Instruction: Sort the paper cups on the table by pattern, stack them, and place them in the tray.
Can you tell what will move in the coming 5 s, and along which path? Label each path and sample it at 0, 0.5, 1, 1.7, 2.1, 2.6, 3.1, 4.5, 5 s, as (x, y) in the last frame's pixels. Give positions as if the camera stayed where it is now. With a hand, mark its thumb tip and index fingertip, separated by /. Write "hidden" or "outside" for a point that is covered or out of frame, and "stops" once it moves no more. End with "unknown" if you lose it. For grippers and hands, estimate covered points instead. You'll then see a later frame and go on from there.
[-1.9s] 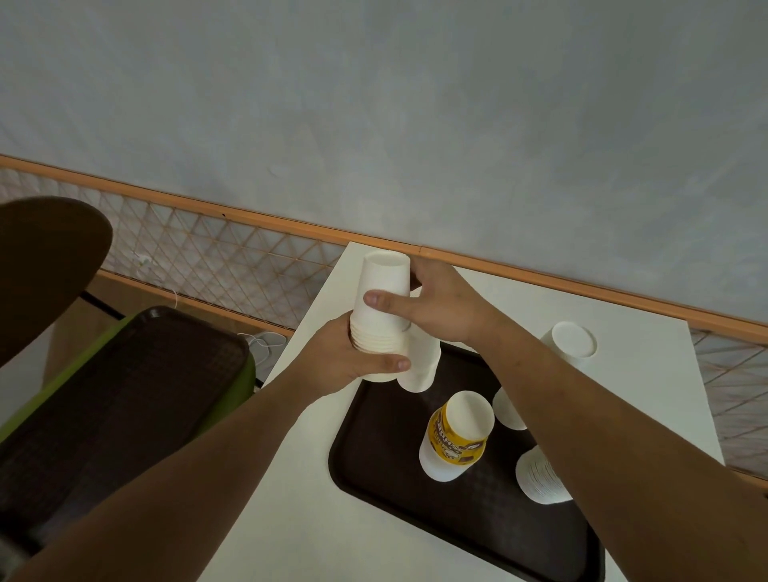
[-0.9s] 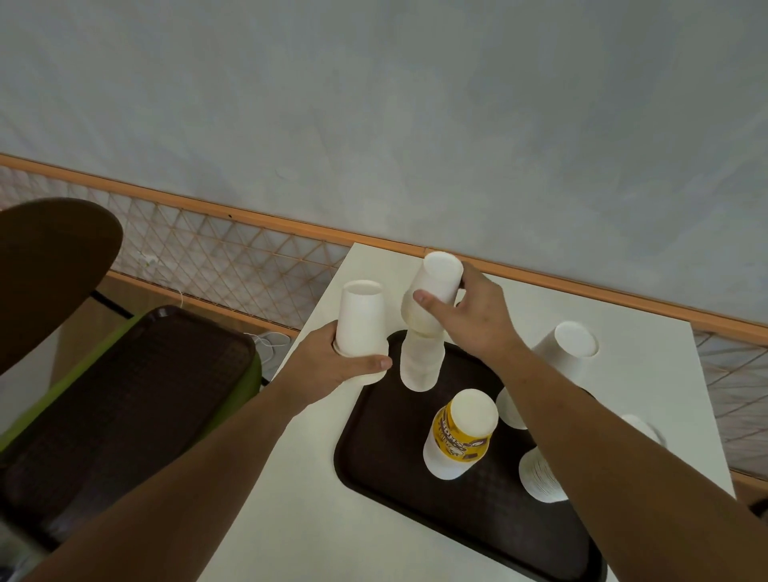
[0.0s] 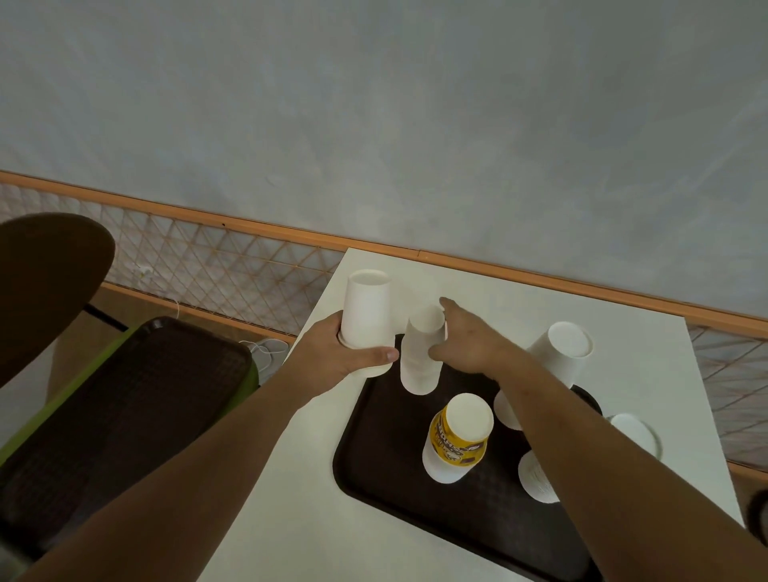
small bunch of white paper cups: (367, 320) (412, 266) (435, 282) (428, 317) (425, 316) hidden hidden hidden hidden
stack of white paper cups: (421, 366) (421, 366) (421, 366) (421, 366) (426, 358) (424, 361) (406, 379) (404, 391) (415, 374)
stack of yellow patterned paper cups: (457, 438) (457, 438) (457, 438) (457, 438) (457, 438) (457, 438) (460, 427) (463, 413) (475, 453)
stack of multicolored patterned paper cups: (570, 464) (570, 464) (570, 464) (570, 464) (570, 464) (570, 464) (570, 464) (570, 464) (597, 510)
left hand: (398, 355)/(374, 315) (440, 310)/(395, 252) (449, 306)/(427, 262) (427, 330)/(429, 300) (440, 330)/(430, 299) (436, 341)/(425, 312) (419, 361)/(406, 331) (423, 381)/(408, 319) (496, 413)/(500, 352)
right hand: (431, 353)/(438, 303) (414, 254)/(423, 218) (429, 281)/(444, 248) (423, 320)/(436, 297) (437, 297)/(447, 273) (477, 424)/(509, 350) (448, 419)/(466, 368) (452, 398)/(484, 329) (603, 446)/(644, 391)

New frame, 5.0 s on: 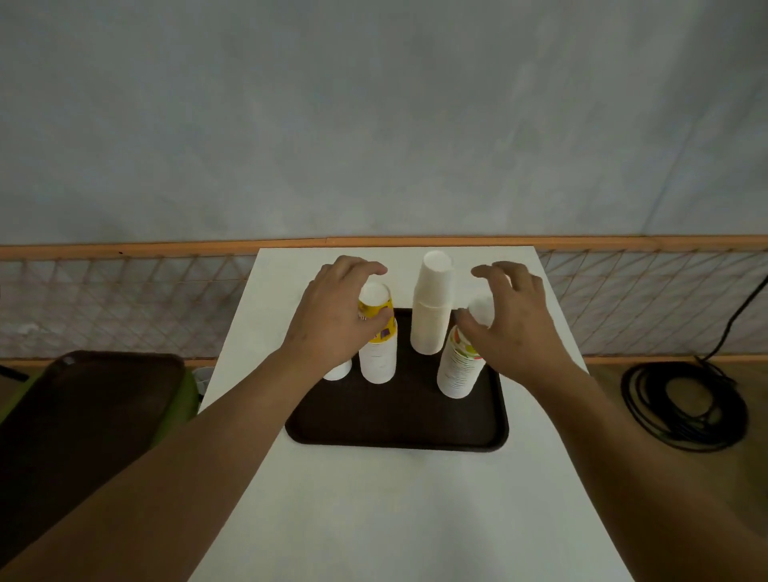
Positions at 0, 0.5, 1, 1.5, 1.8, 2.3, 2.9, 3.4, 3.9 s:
stack of yellow patterned paper cups: (377, 335) (392, 332) (400, 328) (412, 331) stops
tall stack of white paper cups: (432, 304) (432, 304) (432, 304) (439, 309) (437, 321) (438, 333) stops
stack of multicolored patterned paper cups: (466, 353) (466, 351) (483, 335) (485, 334) (486, 335) (484, 338) (478, 338) stops
left hand: (389, 310)/(382, 267) (390, 294)/(391, 293) (409, 290)/(402, 273) (454, 296)/(461, 252) (448, 305)/(454, 268) (450, 318)/(453, 280) (444, 320)/(451, 280) stops
right hand: (460, 310)/(477, 269) (464, 332)/(461, 292) (488, 316)/(483, 281) (492, 321)/(485, 278) (495, 322)/(488, 278) (493, 326)/(485, 282) (484, 323)/(479, 275) (481, 324)/(487, 266) (483, 324)/(482, 275)

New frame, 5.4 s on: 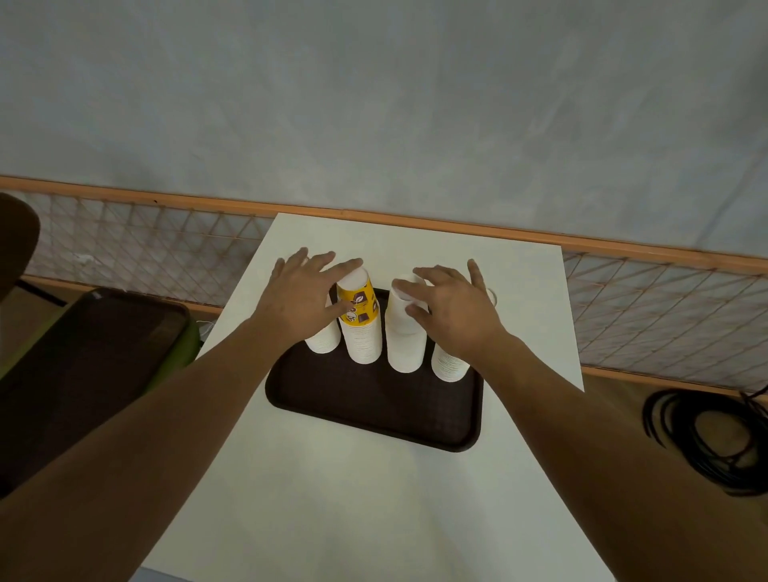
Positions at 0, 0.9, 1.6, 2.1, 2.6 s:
left hand: (354, 302)/(355, 254) (349, 300)/(355, 255) (352, 301)/(357, 253) (341, 308)/(338, 247) (303, 335)/(288, 250)
right hand: (410, 302)/(397, 277) (409, 302)/(403, 281) (404, 303)/(410, 291) (423, 293)/(434, 259) (398, 335)/(439, 281)

